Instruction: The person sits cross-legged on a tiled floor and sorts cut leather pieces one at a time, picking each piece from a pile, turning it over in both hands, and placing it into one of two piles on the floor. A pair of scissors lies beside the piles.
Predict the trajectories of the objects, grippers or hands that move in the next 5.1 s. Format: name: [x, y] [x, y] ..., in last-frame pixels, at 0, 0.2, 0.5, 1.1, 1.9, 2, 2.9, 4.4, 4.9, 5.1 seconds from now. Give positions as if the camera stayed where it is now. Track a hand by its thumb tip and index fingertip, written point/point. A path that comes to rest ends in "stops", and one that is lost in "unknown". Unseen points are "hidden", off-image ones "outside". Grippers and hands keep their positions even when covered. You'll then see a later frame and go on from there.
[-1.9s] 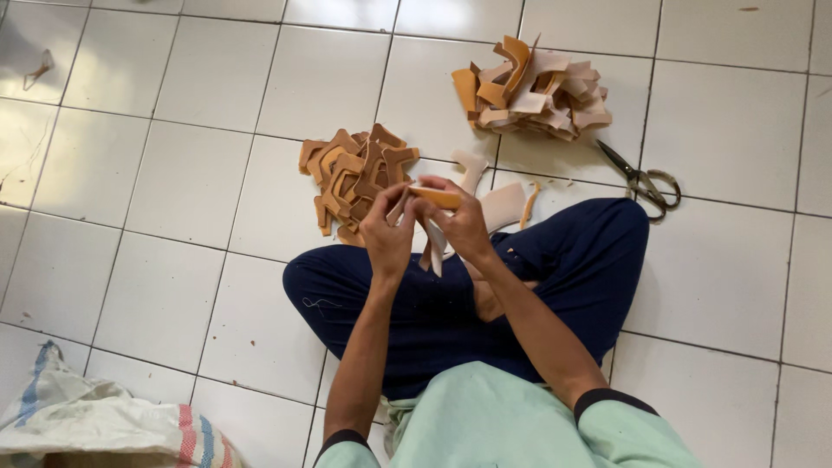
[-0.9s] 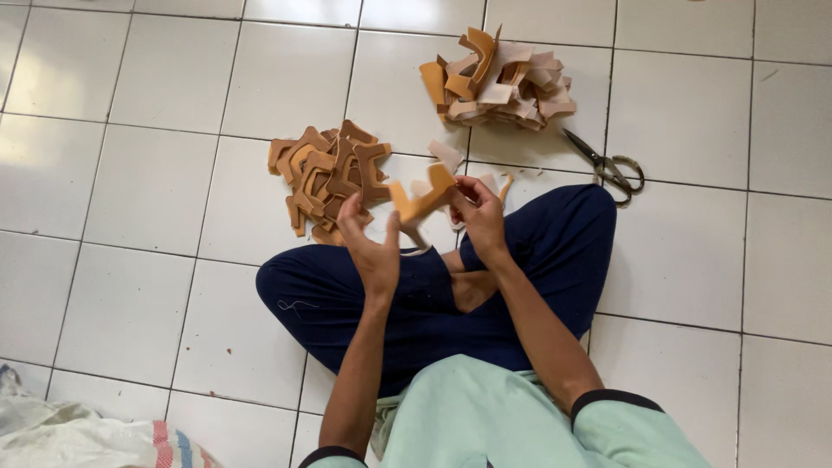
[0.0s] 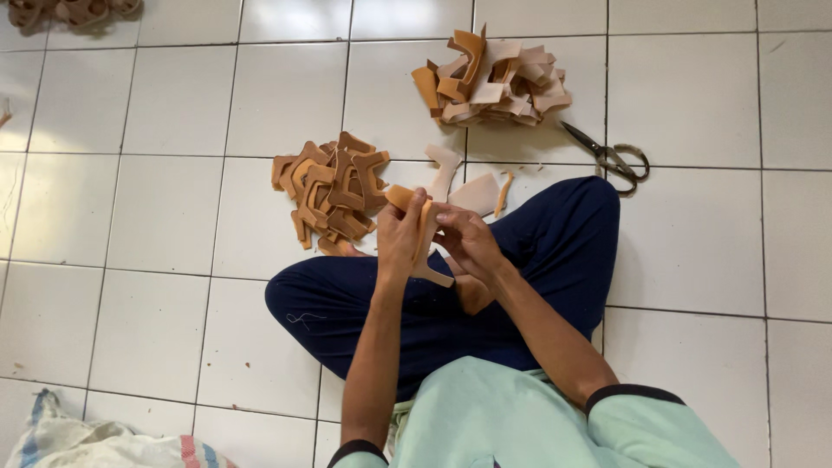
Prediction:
tan and beige leather cutout: [419, 231] [434, 223] [444, 207] [438, 216] [516, 41] [509, 21] hidden hidden hidden hidden
tan and beige leather cutout: [369, 179] [369, 179] [369, 179] [369, 179] [369, 179] [369, 179] [445, 218] [415, 227] [422, 247] [426, 235]
left hand: [418, 193]/[427, 204] [435, 197]/[443, 209] [428, 192]/[416, 173] [423, 199]/[428, 192] [411, 244]/[408, 234] [395, 215]/[384, 205] [428, 207]/[427, 194] [431, 209]/[427, 209] [427, 211]/[433, 220] [403, 206]/[390, 200]
right hand: [443, 218]/[424, 209] [450, 222]/[434, 215] [457, 203]/[448, 193] [454, 255]/[459, 230] [501, 81]/[508, 98] [496, 49]/[499, 62] [447, 195]/[448, 193] [439, 221]/[435, 210] [441, 234]/[426, 231] [443, 214]/[433, 205]

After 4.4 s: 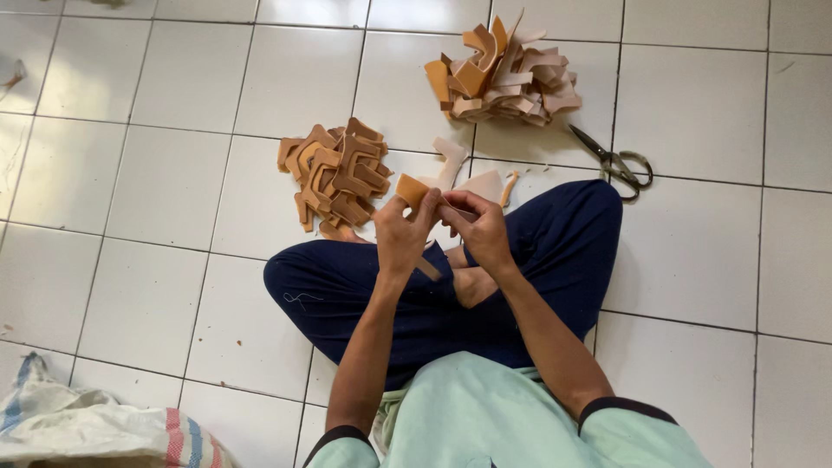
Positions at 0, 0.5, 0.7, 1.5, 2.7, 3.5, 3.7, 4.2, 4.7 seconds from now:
tan and beige leather cutout: [419, 214] [424, 236] [428, 224] [456, 163] hidden hidden hidden hidden hidden
tan and beige leather cutout: [449, 164] [449, 164] [449, 164] hidden [454, 218] [451, 207] [432, 181] [426, 221] [441, 237]
left hand: [437, 195]/[432, 196] [432, 199]/[437, 209] [409, 190]/[397, 185] [423, 174]/[428, 172] [451, 207]/[441, 182] [411, 203]/[419, 193] [393, 195]/[399, 185] [431, 192]/[429, 197] [429, 208]/[424, 204]
right hand: [443, 210]/[440, 199] [444, 223]/[430, 219] [447, 204]/[438, 194] [473, 195]/[474, 180] [454, 208]/[452, 188] [459, 198]/[457, 174] [468, 189]/[451, 180] [445, 212]/[440, 203] [453, 226]/[443, 217]

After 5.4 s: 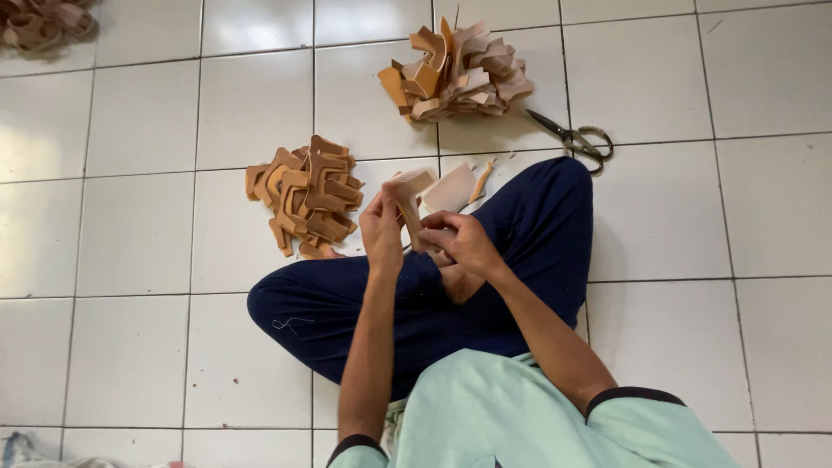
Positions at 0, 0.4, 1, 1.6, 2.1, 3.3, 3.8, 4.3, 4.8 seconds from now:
tan and beige leather cutout: [410, 208] [449, 78] stops
tan and beige leather cutout: hidden hidden [304, 172] [434, 218] [442, 215] [411, 227] [426, 201] [426, 218] [420, 215]
left hand: [389, 189]/[399, 179] [340, 220]/[345, 214] [314, 176]/[296, 160] [402, 190]/[403, 182] [391, 195]/[409, 196] [411, 197]/[413, 201] [406, 195]/[414, 189] [396, 193]/[380, 179] [405, 190]/[405, 185]
right hand: [422, 234]/[420, 227] [448, 87]/[460, 76] [430, 182]/[437, 171] [416, 186]/[411, 176] [420, 176]/[414, 193] [429, 213]/[417, 211] [437, 206]/[430, 201] [439, 206]/[430, 202] [427, 237]/[426, 234]

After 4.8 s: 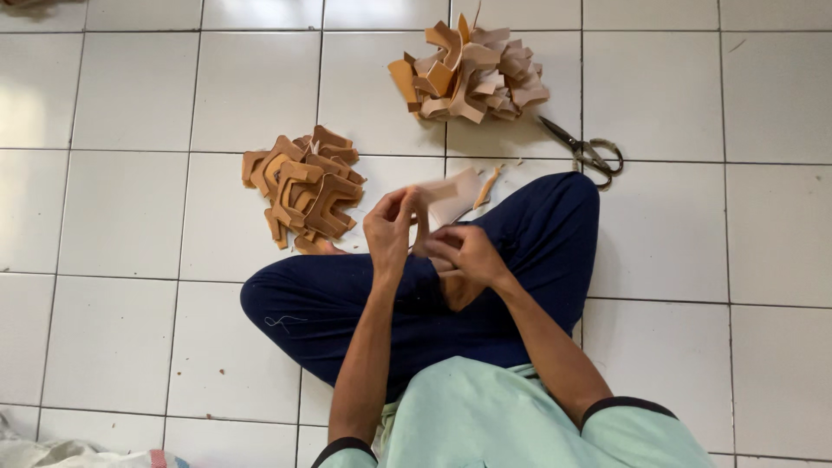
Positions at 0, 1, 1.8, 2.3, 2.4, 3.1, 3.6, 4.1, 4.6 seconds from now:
tan and beige leather cutout: [422, 221] [488, 86] stops
tan and beige leather cutout: hidden [320, 175] [444, 232] [404, 191] [404, 190] [406, 227] [414, 234] [425, 225] [407, 212]
left hand: [410, 196]/[410, 189] [330, 192]/[318, 164] [413, 210]/[422, 205] [366, 207]/[374, 197] [366, 211]/[372, 198] [405, 201]/[407, 211] [416, 207]/[417, 215] [421, 216]/[417, 199] [385, 204]/[376, 191]
right hand: [429, 245]/[427, 241] [490, 71]/[507, 60] [431, 198]/[423, 197] [460, 195]/[422, 202] [438, 201]/[426, 193] [430, 221]/[424, 211] [434, 224]/[420, 218] [431, 218]/[423, 211] [421, 247]/[422, 236]

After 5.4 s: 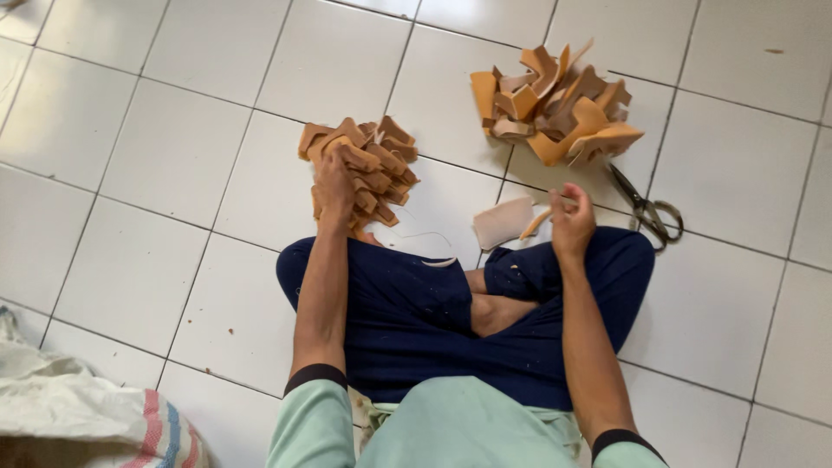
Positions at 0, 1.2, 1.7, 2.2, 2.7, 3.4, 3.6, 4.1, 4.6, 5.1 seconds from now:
tan and beige leather cutout: [338, 153] [473, 219] [461, 228] [471, 249] [484, 238] [506, 204] [624, 96] [589, 109] stops
tan and beige leather cutout: hidden hidden hidden hidden hidden hidden hidden [357, 169] [484, 263] [512, 262]
left hand: [339, 157]/[335, 130] [432, 214]/[444, 205] [489, 231]/[477, 222] [484, 229]/[465, 221] [486, 208]/[486, 193] [468, 256]/[466, 232] [399, 218]/[398, 208] [360, 176]/[356, 147] [466, 239]/[463, 220] [487, 257]/[503, 258]
right hand: [550, 181]/[566, 176] [520, 231]/[483, 221] [488, 238]/[486, 227] [490, 253]/[480, 241] [483, 270]/[498, 240] [525, 243]/[526, 236] [627, 139]/[630, 136] [568, 194]/[575, 189] [472, 255]/[487, 229] [508, 233]/[500, 241]

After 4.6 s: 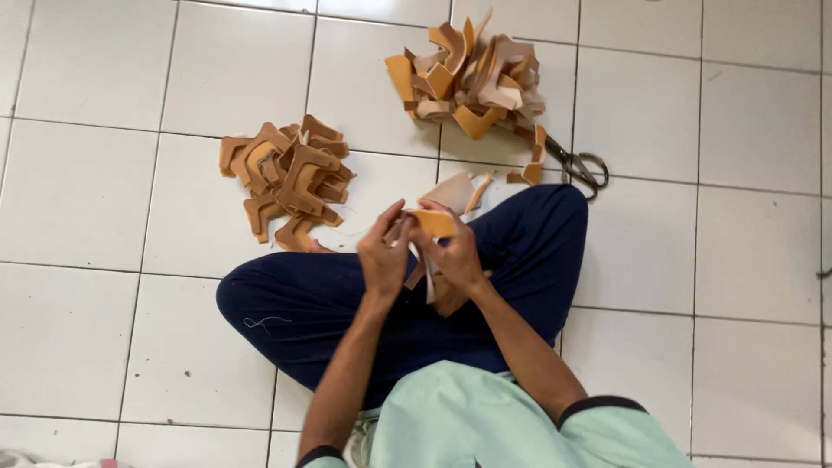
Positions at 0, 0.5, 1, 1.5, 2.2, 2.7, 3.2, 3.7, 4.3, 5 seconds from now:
tan and beige leather cutout: [430, 239] [457, 233] [437, 198] [419, 238] [434, 216] [465, 147] [480, 73] stops
tan and beige leather cutout: hidden hidden hidden hidden hidden hidden [299, 175] [353, 181] [388, 196] [447, 231]
left hand: [408, 219]/[401, 201] [431, 232]/[447, 230] [402, 221]/[386, 206] [429, 205]/[425, 220] [421, 207]/[420, 193] [357, 224]/[348, 210] [317, 179]/[295, 165] [347, 175]/[331, 153] [400, 207]/[388, 186] [433, 212]/[430, 195]
right hand: [415, 233]/[426, 205] [447, 205]/[441, 214] [464, 203]/[459, 194] [448, 225]/[436, 215] [436, 232]/[460, 204] [479, 171]/[487, 173] [475, 99]/[482, 92] [428, 191]/[437, 178] [420, 220]/[428, 205] [446, 208]/[439, 196]

